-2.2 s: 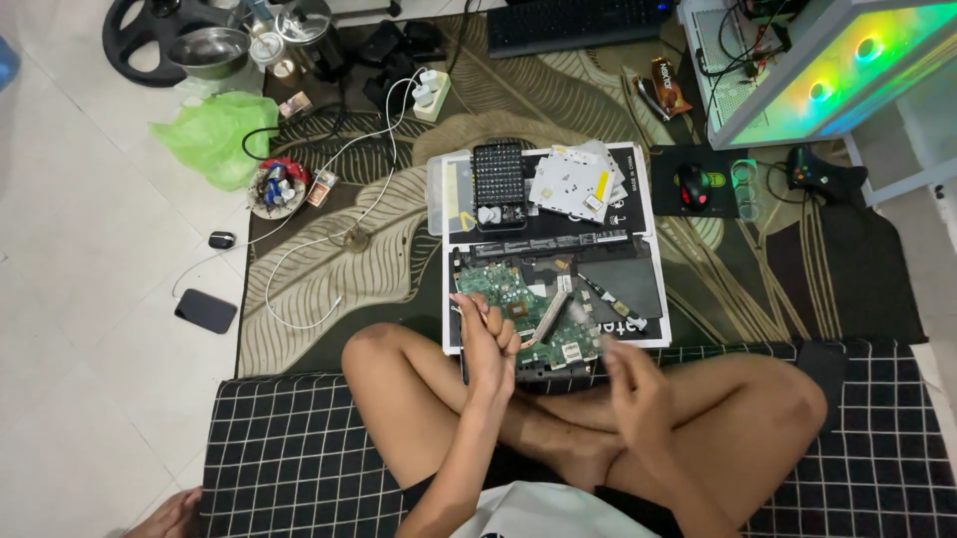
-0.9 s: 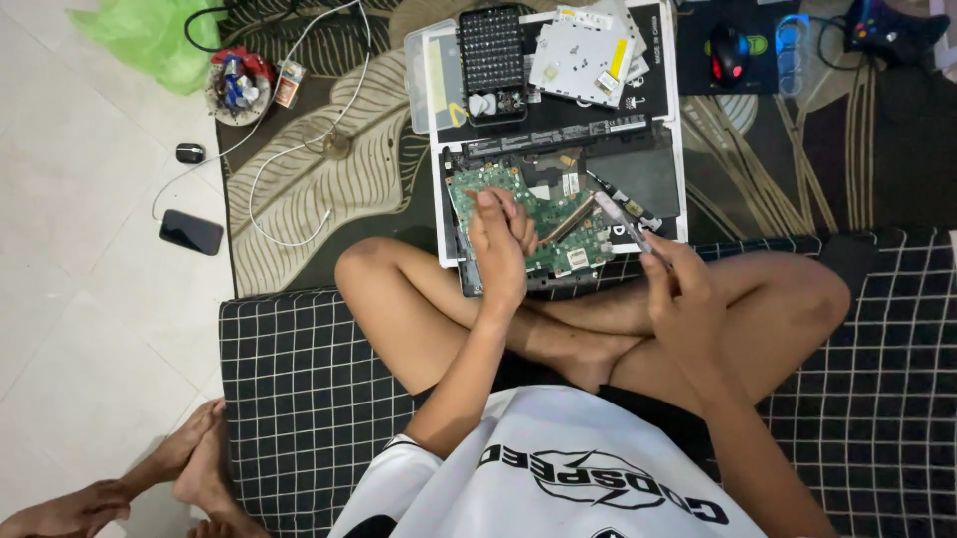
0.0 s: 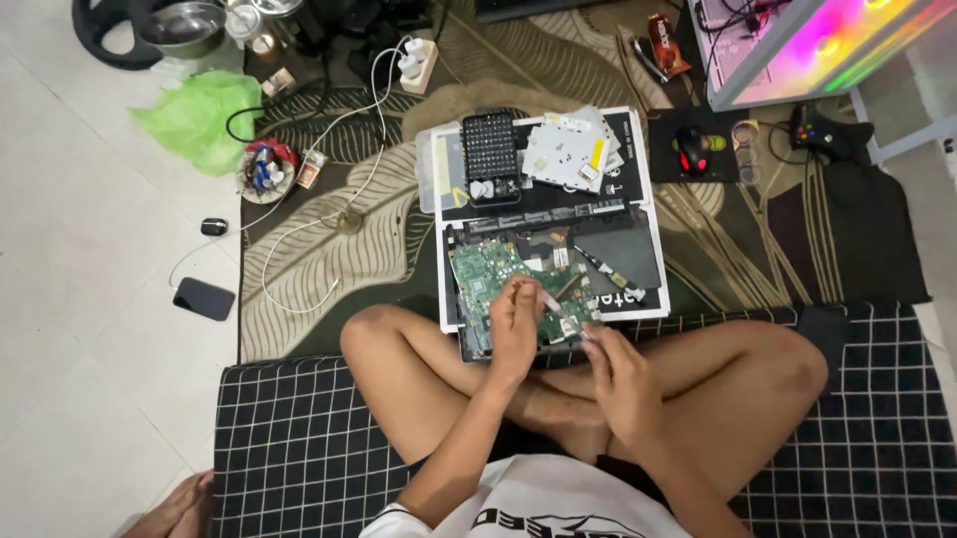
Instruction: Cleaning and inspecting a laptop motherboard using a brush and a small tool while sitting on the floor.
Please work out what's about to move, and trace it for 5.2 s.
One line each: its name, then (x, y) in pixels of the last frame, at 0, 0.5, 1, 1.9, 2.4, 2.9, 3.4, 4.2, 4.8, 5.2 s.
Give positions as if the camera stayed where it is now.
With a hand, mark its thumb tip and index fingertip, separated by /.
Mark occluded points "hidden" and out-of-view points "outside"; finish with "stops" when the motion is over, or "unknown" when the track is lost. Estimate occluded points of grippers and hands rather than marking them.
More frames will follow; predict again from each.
laptop heatsink with copper pipe and black fins: (552, 296) (533, 285) (545, 300) (574, 338) (587, 317) (568, 310) (575, 323) (575, 326) (578, 331) (576, 320)
toothbrush with red and white bristles: (577, 327) (582, 324) (636, 301) (623, 302) (646, 279) (640, 269) (609, 292) (630, 306) (622, 321) (612, 324)
left hand: (525, 278)/(549, 304) (487, 270)/(507, 288) (456, 265)/(486, 278) (512, 296)/(547, 289) (568, 329)/(569, 307) (572, 312)/(573, 316) (561, 294)/(577, 304) (562, 292)/(577, 303) (570, 296)/(585, 314) (562, 296)/(575, 308)
right hand: (582, 346)/(581, 337) (591, 351)/(590, 328) (628, 326)/(624, 314) (600, 332)/(590, 301) (619, 305)/(606, 282) (640, 284)/(631, 268) (603, 295)/(589, 277) (612, 303)/(616, 301) (606, 318)/(612, 314) (596, 324)/(603, 322)

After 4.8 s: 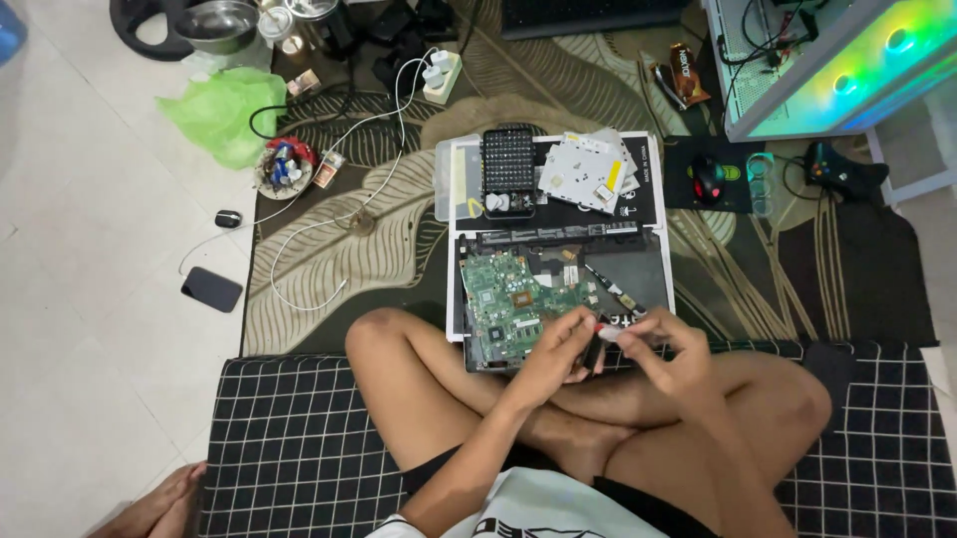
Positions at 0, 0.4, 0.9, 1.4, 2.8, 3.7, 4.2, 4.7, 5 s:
laptop heatsink with copper pipe and black fins: (594, 350) (591, 339) (575, 330) (571, 327) (575, 309) (586, 315) (597, 325) (588, 327) (584, 328)
toothbrush with red and white bristles: (637, 344) (627, 346) (637, 345) (637, 341) (641, 339) (643, 333) (626, 338) (644, 329) (647, 324)
left hand: (588, 315)/(601, 334) (579, 314)/(592, 327) (568, 298)/(580, 308) (566, 295)/(577, 298) (561, 275)/(577, 285) (577, 282)/(589, 297) (588, 294)/(598, 305) (578, 296)/(582, 312) (576, 294)/(583, 314)
right hand: (621, 340)/(627, 336) (611, 345)/(618, 343) (620, 341)/(627, 340) (618, 340)/(633, 340) (630, 336)/(648, 341) (630, 330)/(640, 327) (610, 337)/(622, 333) (630, 324)/(639, 323) (632, 319)/(642, 320)

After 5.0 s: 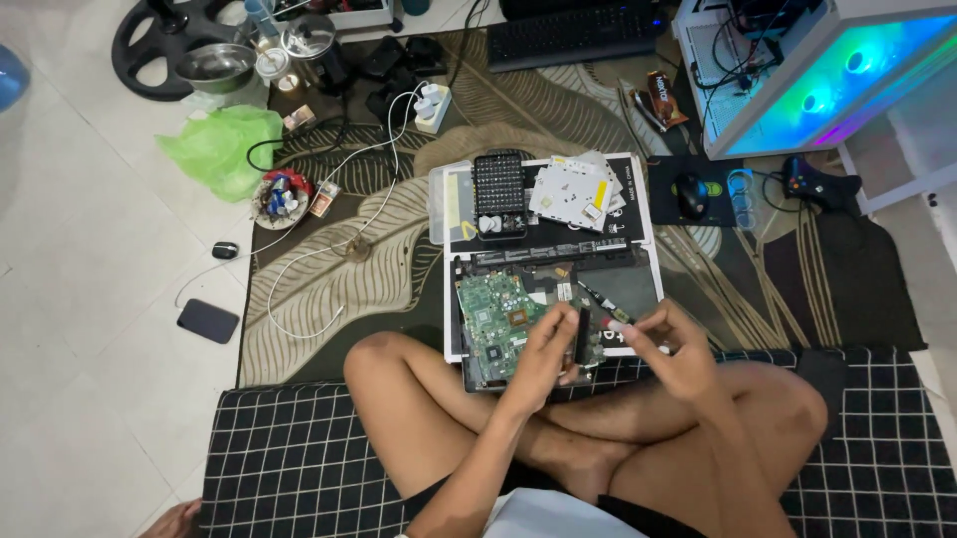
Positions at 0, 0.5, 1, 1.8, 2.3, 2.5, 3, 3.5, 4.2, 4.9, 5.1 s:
toothbrush with red and white bristles: (641, 338) (634, 341) (633, 337) (632, 342) (648, 339) (637, 345) (650, 344) (635, 354) (626, 358) (637, 358) (619, 364)
right hand: (627, 333)/(637, 334) (621, 341)/(633, 339) (617, 336)/(630, 332) (621, 343)/(631, 337) (639, 336)/(651, 337) (619, 345)/(631, 342) (632, 339)/(642, 342) (616, 353)/(631, 350) (602, 354)/(616, 353) (615, 357)/(629, 353) (597, 363)/(613, 357)

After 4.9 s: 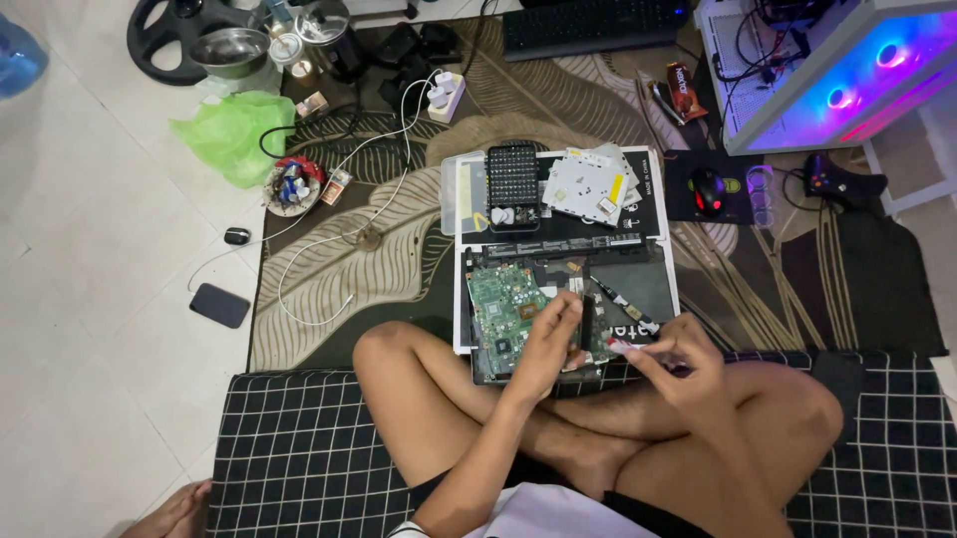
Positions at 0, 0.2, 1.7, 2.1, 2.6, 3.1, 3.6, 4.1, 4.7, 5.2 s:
laptop heatsink with copper pipe and black fins: (586, 329) (599, 334) (603, 336) (602, 344) (592, 346) (597, 347) (601, 349) (603, 345) stops
toothbrush with red and white bristles: (646, 356) (627, 361) (629, 364) (643, 356) (643, 353) (647, 350) (640, 348) (648, 338) (650, 337) (640, 345)
left hand: (579, 300)/(589, 315) (589, 306)/(602, 321) (594, 318)/(600, 325) (591, 318)/(599, 329) (585, 319)/(597, 331) (591, 322)/(598, 331) (598, 321)/(604, 332) (597, 320)/(603, 330) (601, 319)/(609, 331) (607, 318)/(613, 326)
right hand: (623, 354)/(638, 351) (605, 360)/(621, 354) (613, 365)/(626, 364) (628, 356)/(638, 355) (631, 359)/(638, 362) (635, 345)/(649, 352) (626, 348)/(636, 350) (634, 339)/(642, 341) (637, 337)/(648, 337) (625, 349)/(636, 346)

